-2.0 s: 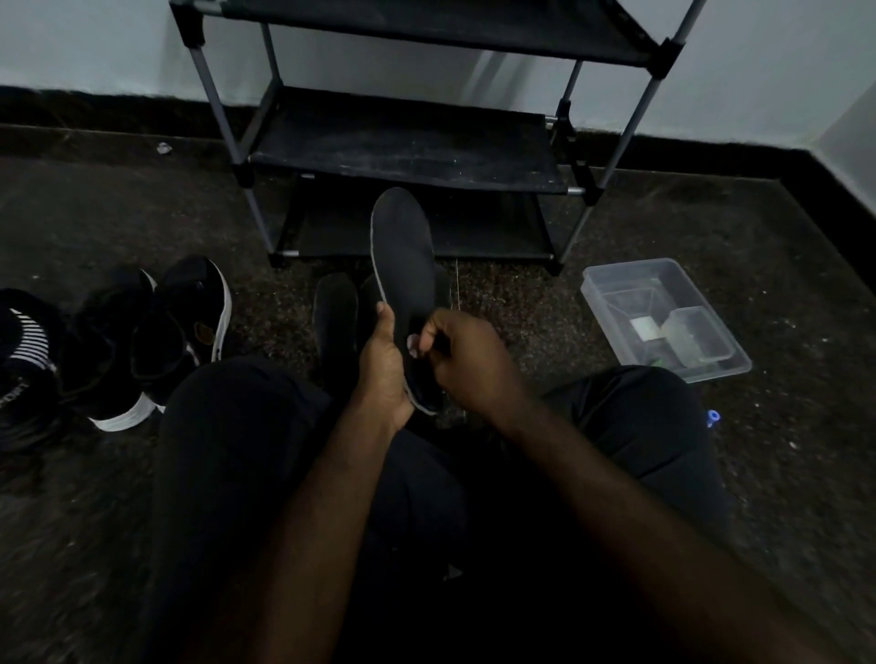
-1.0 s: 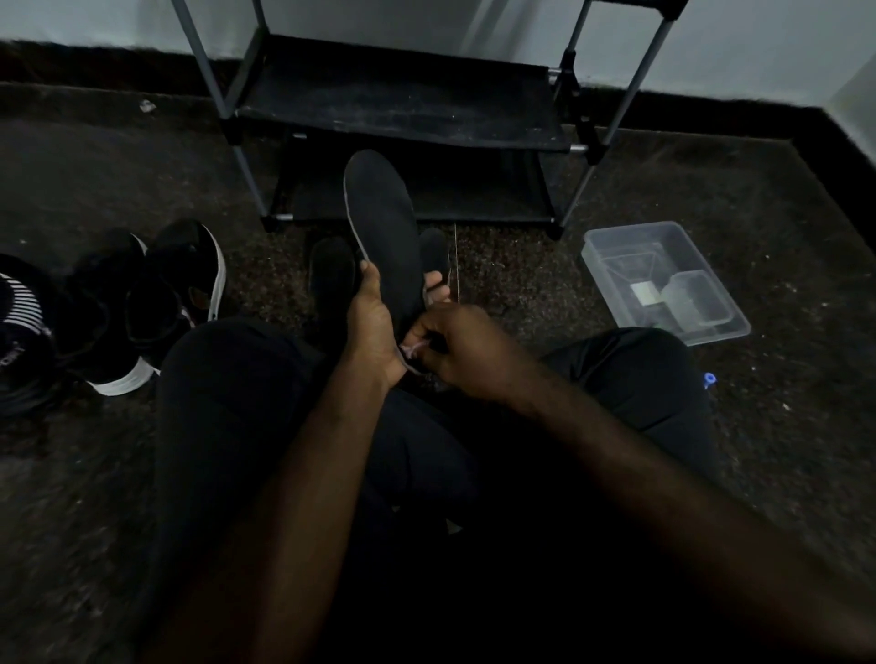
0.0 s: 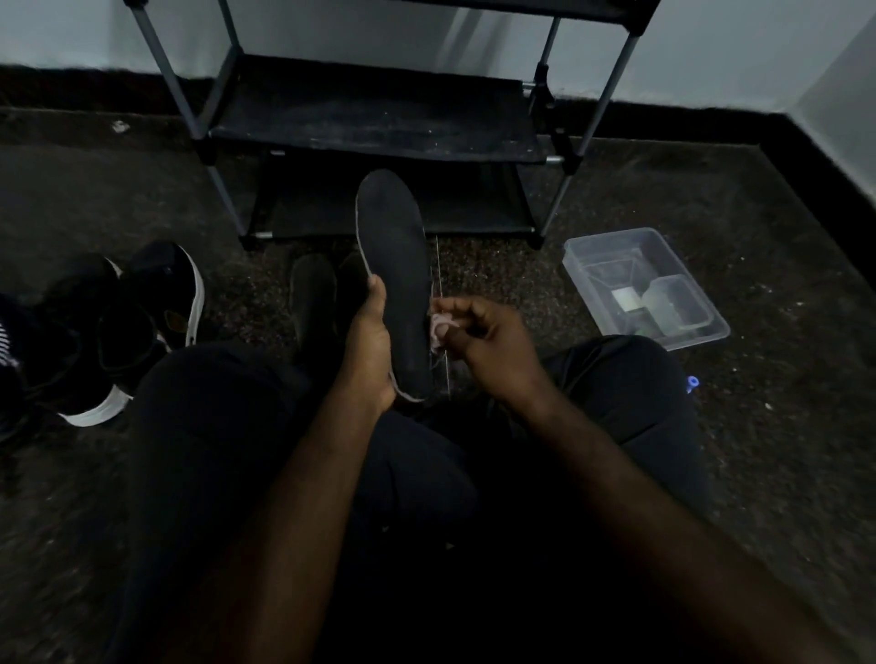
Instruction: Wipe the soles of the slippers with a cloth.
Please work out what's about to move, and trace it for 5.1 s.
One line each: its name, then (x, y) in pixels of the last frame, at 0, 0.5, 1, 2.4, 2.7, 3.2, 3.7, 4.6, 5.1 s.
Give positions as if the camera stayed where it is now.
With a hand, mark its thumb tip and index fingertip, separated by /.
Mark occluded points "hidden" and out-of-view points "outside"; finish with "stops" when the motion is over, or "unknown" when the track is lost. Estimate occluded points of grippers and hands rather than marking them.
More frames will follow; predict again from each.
black insole: (397, 283) (424, 295) (501, 271) (481, 302) (468, 303) (465, 316) (464, 311) (471, 300) (469, 302)
black insole: (422, 277) (422, 277) (422, 277) (422, 277) (422, 277) (416, 299) (411, 306) (431, 308) (431, 308)
small pink patterned cloth: (441, 329) (468, 313) (553, 279) hidden (664, 303) stops
left hand: (376, 281)/(432, 295) (445, 308)/(449, 287) (542, 286)/(531, 264) (507, 300)/(507, 288) (489, 307)/(485, 294) (423, 326)/(407, 317) (430, 358)/(388, 322) (388, 315)/(369, 311) unknown
right hand: (440, 328)/(435, 308) (459, 326)/(460, 299) (560, 273)/(563, 269) (672, 281)/(676, 270) (524, 270)/(522, 264) (483, 323)/(493, 298) (471, 335)/(479, 309) (440, 334)/(443, 318) (359, 332)/(389, 322)

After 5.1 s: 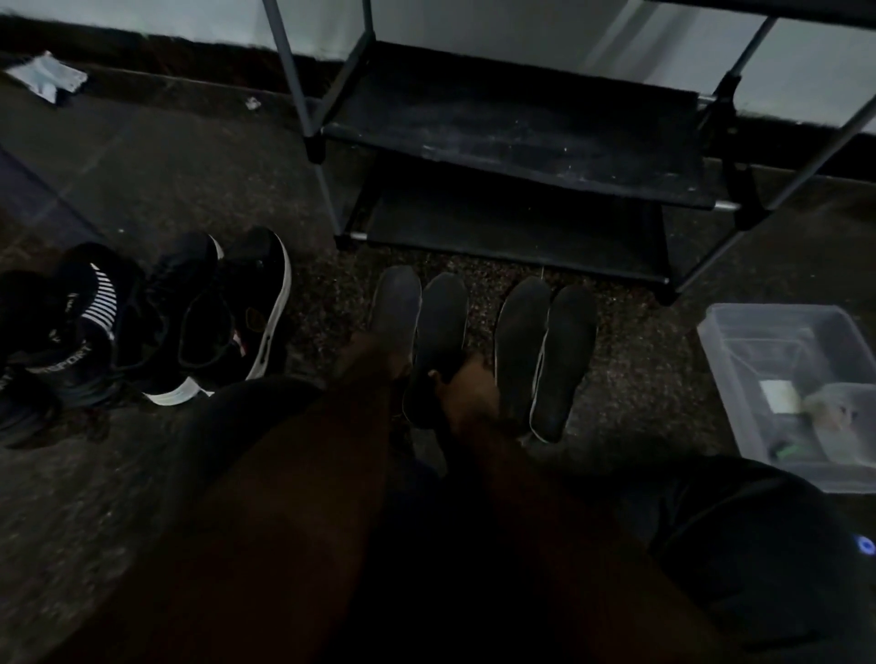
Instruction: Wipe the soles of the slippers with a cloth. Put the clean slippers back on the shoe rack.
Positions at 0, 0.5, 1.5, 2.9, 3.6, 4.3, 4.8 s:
black insole: (401, 325) (405, 318) (519, 15) outside outside stops
black insole: (438, 342) (441, 326) (659, 49) outside outside outside outside
right hand: (432, 369)/(467, 363) (461, 356)/(466, 355) (676, 111)/(692, 25) outside outside outside outside

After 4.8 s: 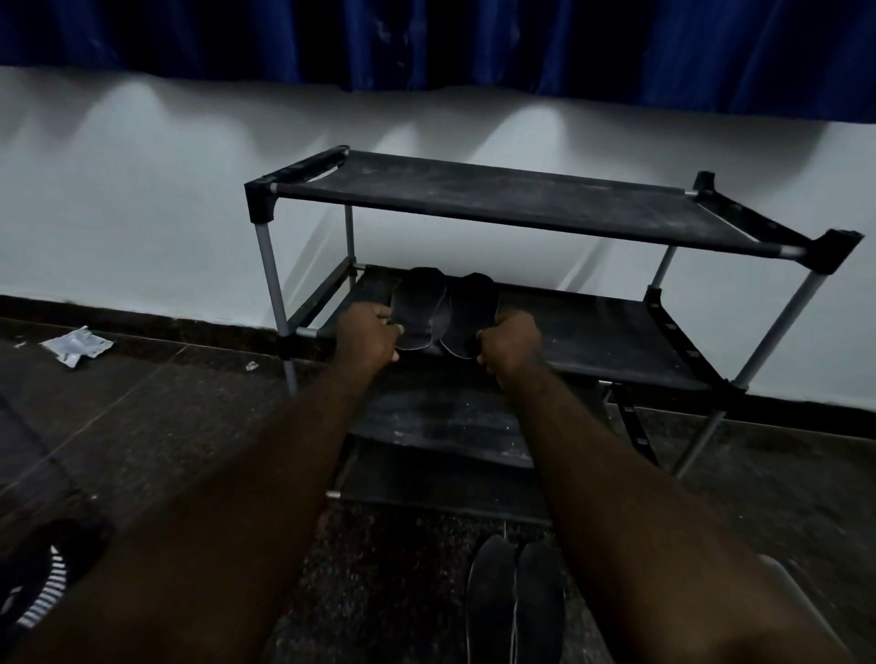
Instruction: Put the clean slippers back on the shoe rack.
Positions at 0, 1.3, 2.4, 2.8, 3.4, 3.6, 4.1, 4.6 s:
black insole: (539, 611) (537, 636) (563, 544) (588, 495) (608, 350) (597, 337) (613, 326) (602, 327)
black insole: (491, 606) (488, 628) (505, 549) (522, 488) (557, 345) (551, 334) (527, 325) (532, 320)
left hand: (397, 328)/(388, 319) outside (489, 619)/(488, 596) (513, 553)/(512, 527) (557, 351)/(552, 348) (548, 334)/(549, 331) (550, 341)/(524, 329) (580, 372)/(527, 343)
right hand: (475, 340)/(482, 339) outside (555, 616)/(564, 620) (586, 558)/(581, 549) (624, 362)/(609, 369) (615, 339)/(623, 338) (586, 357)/(622, 333) (588, 357)/(610, 354)

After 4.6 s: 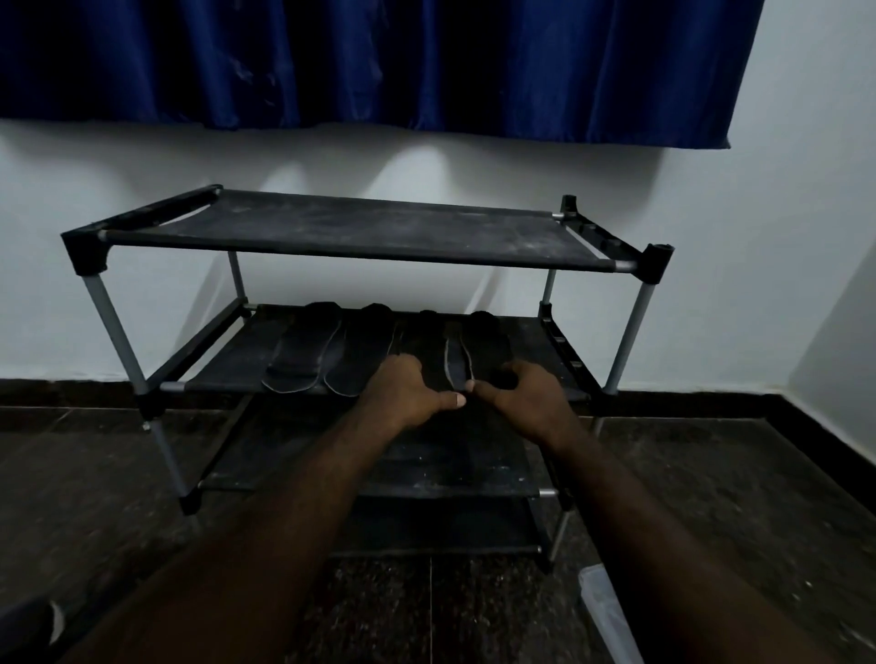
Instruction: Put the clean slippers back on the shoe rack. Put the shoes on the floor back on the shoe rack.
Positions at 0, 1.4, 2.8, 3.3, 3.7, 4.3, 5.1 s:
left hand: (463, 397)/(416, 372) (457, 388)/(416, 371) (449, 407)/(416, 375) (447, 510)/(424, 468) (429, 617)/(417, 572) outside outside
right hand: (469, 380)/(495, 375) (462, 378)/(493, 376) (464, 392)/(504, 365) (484, 492)/(507, 457) (484, 603)/(496, 574) (442, 657)/(447, 645) outside

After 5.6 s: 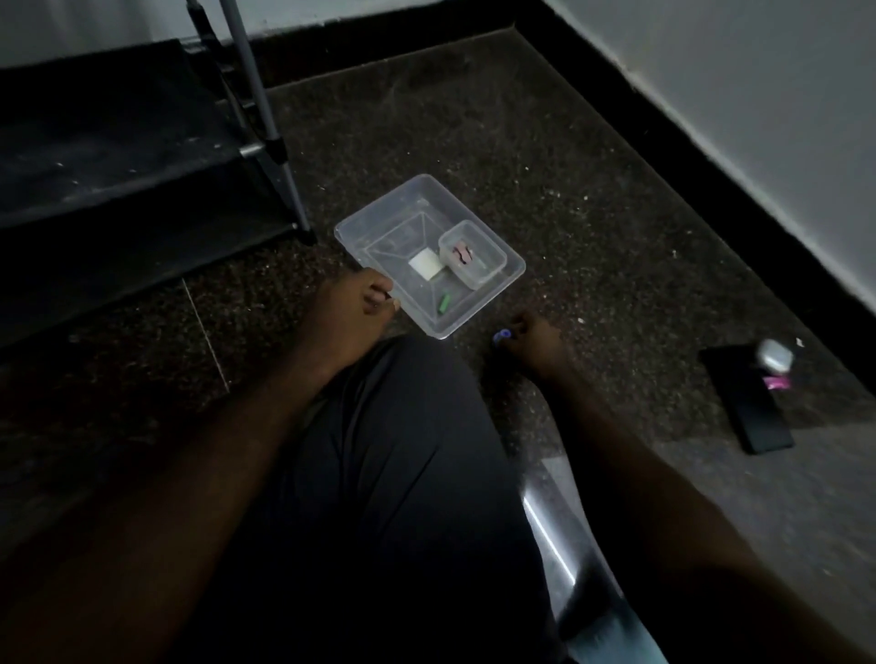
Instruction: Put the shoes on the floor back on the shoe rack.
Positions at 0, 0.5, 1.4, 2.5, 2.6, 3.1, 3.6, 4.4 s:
clear plastic tub: (430, 255) (430, 255) (430, 255) (430, 255) (430, 255) (430, 255) (430, 255) (392, 202)
small blue bottle: (504, 334) (492, 316) (369, 240) (365, 248) stops
small blue bottle: (466, 374) (466, 374) (466, 374) (389, 324) (384, 320) (387, 253) (304, 168) (304, 168)
left hand: (393, 303)/(388, 290) (392, 293)/(392, 286) (346, 294)/(346, 289) (381, 350)/(389, 340) (378, 344)/(385, 333) (351, 295)/(360, 289) (368, 297)/(360, 277) (382, 277)/(361, 248)
right hand: (499, 341)/(507, 338) (484, 313)/(483, 333) (369, 249)/(368, 246) (396, 342)/(403, 341) (391, 323)/(395, 319) (383, 257)/(385, 247) (422, 260)/(430, 244) (416, 270)/(415, 263)

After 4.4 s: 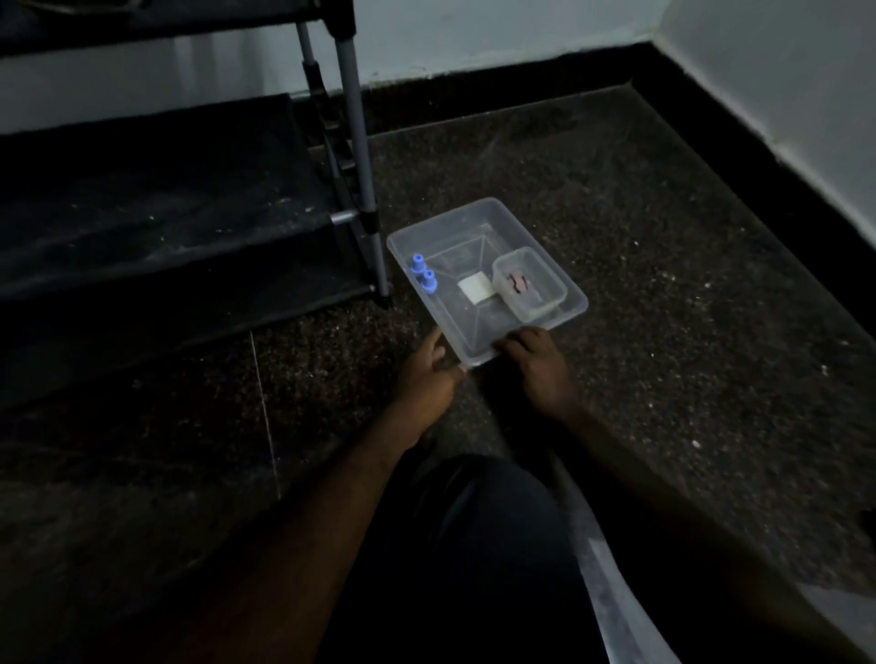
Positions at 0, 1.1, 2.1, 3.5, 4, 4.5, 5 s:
clear plastic tub: (486, 281) (444, 227) (434, 226) stops
left hand: (464, 368)/(443, 327) (405, 356)/(385, 328) outside outside outside unknown
right hand: (502, 360)/(500, 347) (433, 309)/(438, 291) outside outside outside unknown

